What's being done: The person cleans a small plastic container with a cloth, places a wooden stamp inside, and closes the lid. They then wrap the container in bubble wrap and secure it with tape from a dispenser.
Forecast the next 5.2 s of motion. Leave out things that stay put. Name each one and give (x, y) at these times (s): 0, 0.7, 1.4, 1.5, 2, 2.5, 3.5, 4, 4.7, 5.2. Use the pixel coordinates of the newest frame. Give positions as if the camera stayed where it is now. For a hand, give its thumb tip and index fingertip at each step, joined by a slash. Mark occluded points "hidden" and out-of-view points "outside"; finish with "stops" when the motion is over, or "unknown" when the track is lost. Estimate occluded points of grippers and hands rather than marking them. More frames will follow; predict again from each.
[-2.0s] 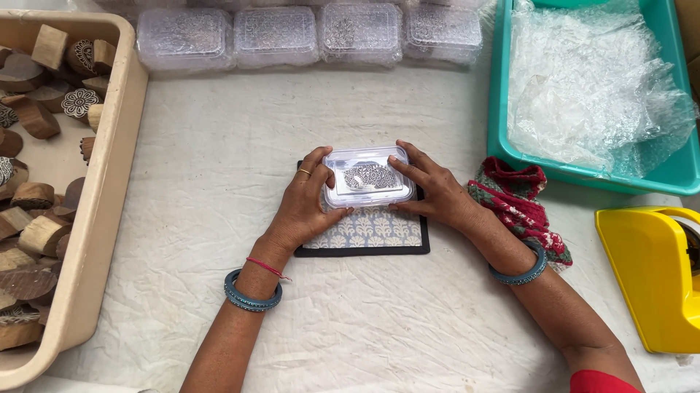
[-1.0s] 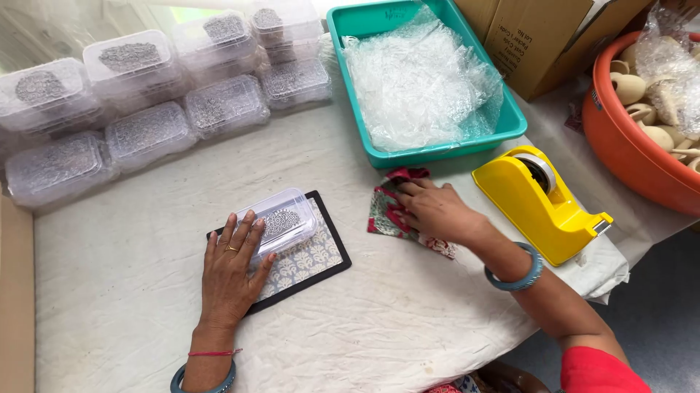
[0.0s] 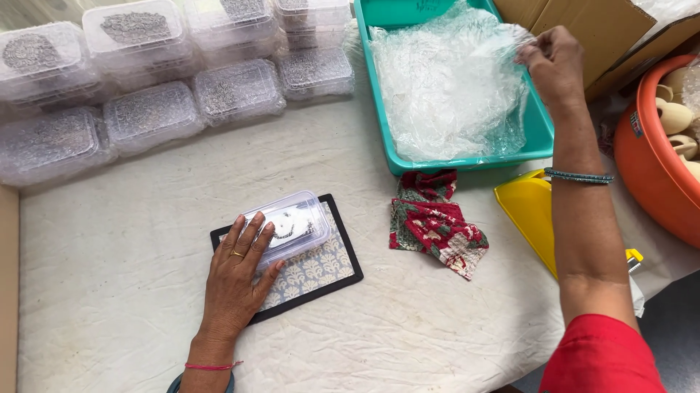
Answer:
bubble wrap sheet: (487, 71) (476, 32) (580, 15) (549, 14) (356, 55) (132, 153) (32, 282) (266, 234) (277, 269) (293, 210)
left hand: (284, 264)/(274, 226) (439, 165)/(427, 127) (468, 135)/(449, 106) (501, 124)/(468, 59) (349, 55)/(366, 41) (60, 134)/(72, 89) (48, 285)/(61, 246) (36, 317)/(30, 302) (156, 302)/(174, 292) (190, 215)/(195, 218)
right hand: (531, 46)/(532, 47) (514, 6)/(503, 12) outside outside (428, 87)/(427, 53) (440, 115)/(436, 98) (136, 296)/(150, 239) (299, 132)/(280, 132) (358, 179)/(340, 154) (299, 130)/(296, 117)

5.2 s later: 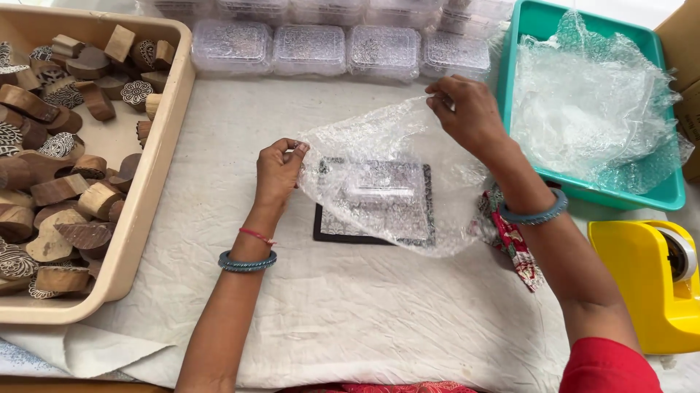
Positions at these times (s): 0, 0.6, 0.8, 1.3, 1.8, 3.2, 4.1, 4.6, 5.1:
bubble wrap sheet: (392, 175) (378, 179) (376, 179) (379, 181) (377, 174) (384, 179) (381, 178) (382, 179) (384, 186)
left hand: (306, 146)/(307, 151) (279, 161)/(267, 135) (348, 186)/(349, 165) (267, 146)/(260, 126) (370, 215)/(355, 153) (371, 219)/(354, 150) (350, 213)/(336, 140) (366, 221)/(372, 148) (370, 212)/(360, 139)
right hand: (429, 103)/(430, 91) (367, 213)/(368, 158) (364, 214)/(368, 156) (365, 214)/(371, 157) (369, 213)/(367, 161) (525, 241)/(528, 230) (405, 227)/(422, 157) (406, 213)/(426, 149) (403, 209)/(421, 151)

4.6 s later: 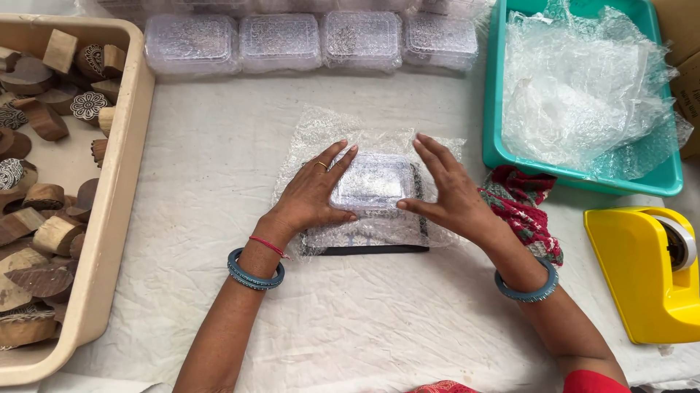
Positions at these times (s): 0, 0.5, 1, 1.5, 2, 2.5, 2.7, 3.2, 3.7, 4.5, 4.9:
clear plastic container with stamp inside: (372, 183) (372, 179) (370, 187) (370, 187) (370, 187) (371, 187) (370, 188) (364, 193) stops
bubble wrap sheet: (370, 180) (372, 187) (371, 201) (370, 208) (363, 215) (365, 211) (366, 211) (364, 199) (360, 199) (365, 192) (358, 193)
left hand: (355, 225)/(356, 147) (359, 217)/(342, 138) (319, 152)/(309, 157) (295, 177)/(304, 167) (264, 201)/(277, 176) (358, 201)/(363, 187) (362, 205)/(365, 188) (374, 243)/(365, 195) (328, 179)/(324, 175) (290, 189)/(288, 187) (295, 222)/(260, 163)
right hand: (397, 215)/(414, 144) (394, 210)/(409, 146) (423, 153)/(427, 162) (438, 176)/(426, 162) (454, 205)/(443, 202) (440, 227)/(436, 207) (395, 265)/(382, 239) (381, 192)/(386, 187) stops

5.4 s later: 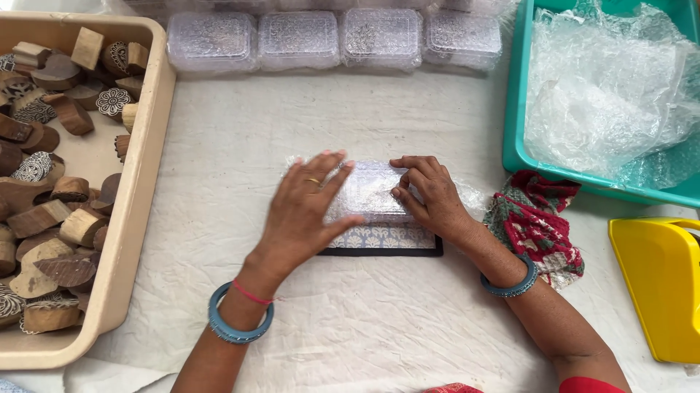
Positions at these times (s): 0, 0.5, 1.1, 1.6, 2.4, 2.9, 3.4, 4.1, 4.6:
piece of clear tape: hidden hidden hidden hidden hidden hidden outside outside (615, 285)
left hand: (357, 211)/(340, 160) (375, 199)/(369, 181) (372, 190)/(378, 182) (373, 190)/(379, 182) (369, 186)/(374, 177) (368, 183)/(373, 170) (367, 183)/(371, 170) (364, 182)/(367, 170) (371, 182)/(377, 168)
right hand: (392, 193)/(404, 191) (400, 197)/(397, 178) (435, 171)/(427, 158) (519, 184)/(513, 166) (398, 221)/(417, 173) outside outside outside outside

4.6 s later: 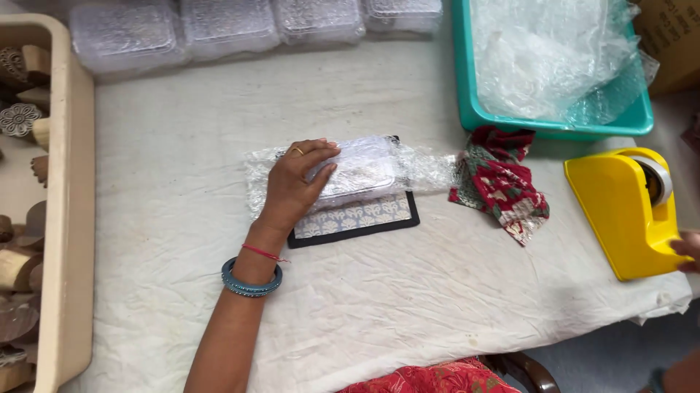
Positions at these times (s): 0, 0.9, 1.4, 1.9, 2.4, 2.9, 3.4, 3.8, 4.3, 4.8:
clear plastic container with stamp inside: (354, 170) (339, 176) (338, 175) (347, 172) (354, 170) (351, 172) (349, 169) stops
bubble wrap sheet: (354, 172) (337, 176) (337, 176) (347, 172) (354, 170) (341, 177) stops
piece of clear tape: (567, 225) (341, 160) (344, 159) hidden hidden hidden hidden hidden hidden hidden
left hand: (333, 167)/(336, 152) (334, 170)/(334, 153) (333, 171)/(334, 152) (334, 168)/(335, 155) (334, 168)/(336, 156) (396, 183)/(391, 153) (394, 186)/(392, 158) stops
right hand: (677, 243)/(671, 240) (350, 174)/(360, 172) (351, 178)/(355, 151) (388, 123)/(400, 120) (404, 170)/(398, 127) (403, 162)/(398, 153) (403, 180)/(406, 169) (399, 173)/(394, 160) (396, 167)/(409, 144) (395, 154)/(403, 145)

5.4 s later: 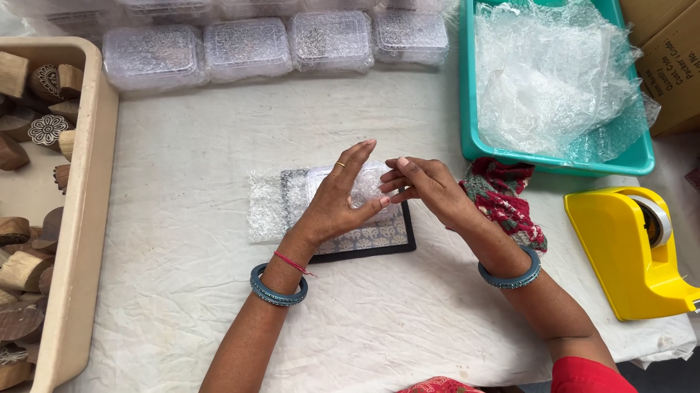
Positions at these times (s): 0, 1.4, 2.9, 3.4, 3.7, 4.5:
left hand: (388, 205)/(375, 139) (355, 191)/(354, 174) (369, 228)/(356, 196) (372, 227)/(361, 195) (361, 228)/(358, 196) (350, 231)/(351, 200)
right hand: (403, 160)/(385, 166) (377, 211)/(363, 189) (387, 190)/(373, 178) (388, 204)/(377, 182) (658, 226)/(662, 211) outside

